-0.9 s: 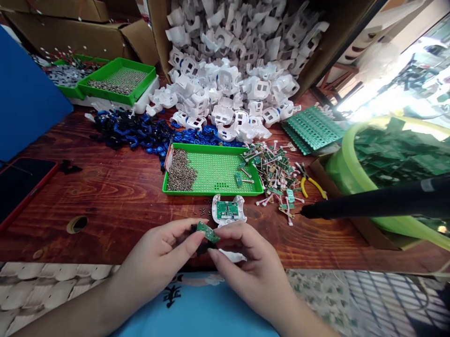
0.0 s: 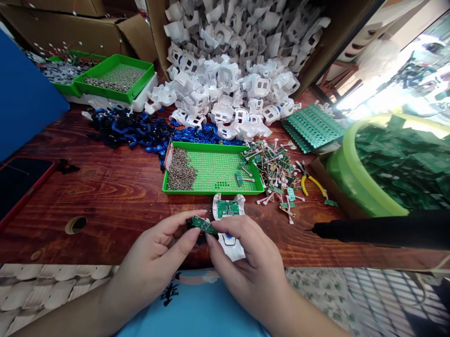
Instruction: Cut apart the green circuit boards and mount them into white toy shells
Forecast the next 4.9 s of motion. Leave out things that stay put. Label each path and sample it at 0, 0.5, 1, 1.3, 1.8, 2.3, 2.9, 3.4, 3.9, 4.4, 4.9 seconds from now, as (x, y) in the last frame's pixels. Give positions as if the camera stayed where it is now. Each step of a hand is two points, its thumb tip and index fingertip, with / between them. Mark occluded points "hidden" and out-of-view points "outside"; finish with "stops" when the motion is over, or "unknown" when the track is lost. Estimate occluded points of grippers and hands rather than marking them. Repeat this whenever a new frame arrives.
small green circuit board with ribbon wire and black plastic part: (203, 226) (203, 226) (202, 224) (202, 223) (203, 225) (205, 227) (201, 226) (198, 224) (198, 222) (198, 248) (199, 281)
left hand: (199, 229)/(204, 215) (195, 233)/(202, 214) (200, 229)/(207, 215) (200, 229)/(205, 208) (200, 231)/(204, 210) (202, 231)/(210, 210) (197, 230)/(203, 220) (195, 227)/(199, 218) (196, 225)/(199, 214) (191, 250)/(197, 227) (179, 278)/(193, 278)
right hand: (217, 241)/(212, 230) (217, 242)/(215, 230) (219, 241)/(210, 227) (219, 240)/(210, 223) (217, 240)/(208, 227) (217, 240)/(210, 229) (214, 245)/(206, 229) (210, 248)/(205, 223) (210, 245)/(207, 219) (213, 270)/(230, 241) (223, 278)/(222, 275)

